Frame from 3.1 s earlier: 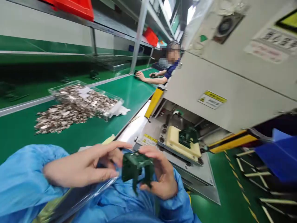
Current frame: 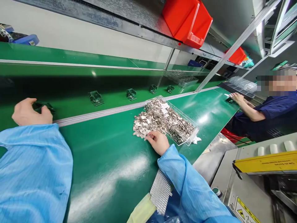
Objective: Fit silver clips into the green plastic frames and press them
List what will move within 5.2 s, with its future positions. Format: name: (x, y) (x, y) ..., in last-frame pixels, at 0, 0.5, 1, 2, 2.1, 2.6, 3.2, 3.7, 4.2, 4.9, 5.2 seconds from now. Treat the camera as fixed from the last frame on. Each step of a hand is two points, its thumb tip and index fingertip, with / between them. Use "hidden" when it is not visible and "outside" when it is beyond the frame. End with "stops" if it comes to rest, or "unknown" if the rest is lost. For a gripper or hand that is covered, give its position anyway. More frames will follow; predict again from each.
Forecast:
green plastic frame: (43, 108) (85, 149) (86, 160) (147, 194) (147, 194) (146, 197) (155, 214) (174, 168) (175, 180) (176, 178) (175, 177)
sheet of small adhesive strips: (161, 191) (161, 191) (161, 191) (161, 191) (161, 191) (161, 191) (161, 191) (163, 195) (162, 207) (163, 206) (158, 201)
left hand: (53, 105)/(39, 96) (90, 149)/(89, 142) (90, 172)/(82, 142) (151, 210)/(144, 186) (151, 209)/(144, 186) (148, 204)/(142, 188) (160, 221)/(153, 202) (183, 182)/(173, 165) (186, 192)/(174, 172) stops
right hand: (146, 137)/(147, 136) (149, 139)/(147, 138) (149, 141)/(149, 142) (153, 201)/(152, 202) (154, 200)/(152, 202) (153, 201)/(154, 199) (164, 218)/(170, 222) (175, 199)/(166, 201) (168, 197)/(163, 209) (166, 204)/(160, 208) (164, 203)/(161, 197)

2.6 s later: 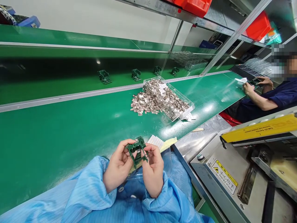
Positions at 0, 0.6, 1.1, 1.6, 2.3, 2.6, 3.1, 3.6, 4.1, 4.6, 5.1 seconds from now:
green plastic frame: (137, 151) (143, 160) (163, 133) (164, 143) (165, 142) (164, 141) (162, 141) (164, 143) (167, 147) (167, 148) (172, 156)
sheet of small adhesive strips: (155, 143) (155, 143) (154, 155) (154, 162) (155, 162) (152, 161) (154, 158) stops
left hand: (137, 153)/(134, 143) (145, 163)/(142, 152) (169, 142)/(162, 131) (170, 149)/(164, 137) (171, 149)/(165, 137) (170, 148)/(164, 137) (168, 147)/(161, 135) (168, 148)/(163, 137) (167, 152)/(166, 140) (167, 152)/(166, 141) (174, 161)/(173, 149)
right hand: (142, 152)/(143, 151) (148, 160)/(154, 164) (163, 156)/(156, 159) (157, 156)/(153, 164) (156, 162)/(151, 165) (156, 164)/(154, 160) (164, 165)/(162, 154) (175, 160)/(175, 162) (172, 151)/(169, 151) (170, 149)/(168, 151) (179, 160)/(182, 150)

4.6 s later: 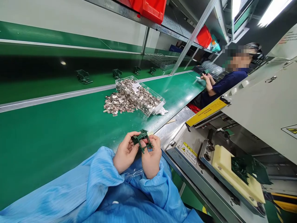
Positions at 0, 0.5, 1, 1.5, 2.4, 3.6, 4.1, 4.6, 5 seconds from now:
green plastic frame: (242, 168) (242, 168) (242, 168) (242, 168) (176, 153) (101, 83) (28, 71) (45, 74) (45, 74)
green plastic frame: (142, 141) (147, 147) (163, 160) (201, 182) outside hidden hidden hidden hidden
green plastic frame: hidden hidden hidden hidden hidden outside outside (1, 116) (56, 130)
left hand: (141, 144)/(139, 135) (146, 150)/(145, 140) (166, 164)/(164, 151) (207, 187)/(204, 172) (186, 161)/(183, 144) (106, 92)/(99, 77) (32, 67)/(8, 59) unknown
right hand: (144, 141)/(142, 143) (151, 148)/(154, 139) (167, 171)/(174, 147) (213, 207)/(220, 178) (254, 183)/(252, 167) unknown

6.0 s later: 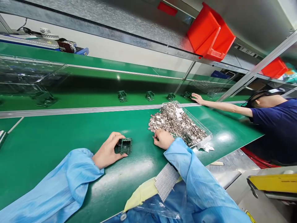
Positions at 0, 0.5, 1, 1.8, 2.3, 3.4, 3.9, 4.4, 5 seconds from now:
green plastic frame: (123, 146) (131, 145) (147, 151) (150, 158) (157, 169) (182, 197) (184, 169) (183, 169) (185, 176)
sheet of small adhesive strips: (167, 181) (167, 181) (167, 181) (167, 181) (167, 181) (167, 181) (168, 191) (169, 191) hidden
left hand: (127, 153)/(125, 140) (135, 155)/(130, 139) (149, 159)/(146, 145) (148, 159)/(149, 151) (157, 167)/(156, 159) (177, 197)/(178, 184) (183, 173)/(180, 160) (184, 174)/(179, 161) (183, 179)/(180, 167)
right hand: (155, 139)/(156, 137) (157, 138)/(156, 137) (156, 156)/(154, 153) (154, 160)/(158, 154) (160, 171)/(166, 167) (182, 199)/(189, 203) (174, 192)/(169, 194) (190, 196)/(184, 192) (187, 179)/(184, 179)

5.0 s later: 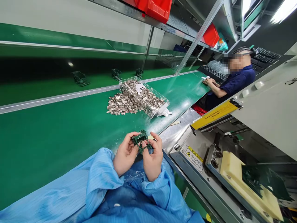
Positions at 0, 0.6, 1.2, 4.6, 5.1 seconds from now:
green plastic frame: (142, 141) (142, 144) outside hidden hidden
left hand: (141, 144)/(139, 135) (141, 147)/(140, 137) (228, 182)/(239, 162) (30, 131)/(8, 124) (41, 155)/(26, 122)
right hand: (145, 142)/(143, 143) (147, 147)/(152, 139) outside unknown

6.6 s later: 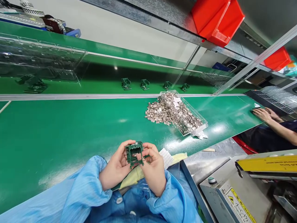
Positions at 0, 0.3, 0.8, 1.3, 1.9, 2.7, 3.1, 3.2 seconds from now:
green plastic frame: (135, 154) (135, 154) (142, 163) (170, 148) (172, 150) (170, 143) (161, 127) (163, 132)
sheet of small adhesive strips: (165, 159) (165, 159) (165, 159) (165, 159) (162, 170) (161, 168) (162, 162) (158, 163)
left hand: (138, 161)/(135, 144) (134, 156)/(134, 145) (141, 161)/(141, 151) (177, 157)/(170, 144) (176, 154)/(171, 143) (173, 149)/(167, 141) (165, 135)/(162, 129) (168, 139)/(164, 132)
right hand: (137, 155)/(138, 159) (136, 155)/(139, 158) (143, 163)/(149, 165) (174, 179)/(168, 180) (164, 177)/(151, 181) (166, 172)/(161, 174) (175, 170)/(170, 164) (173, 170)/(166, 164)

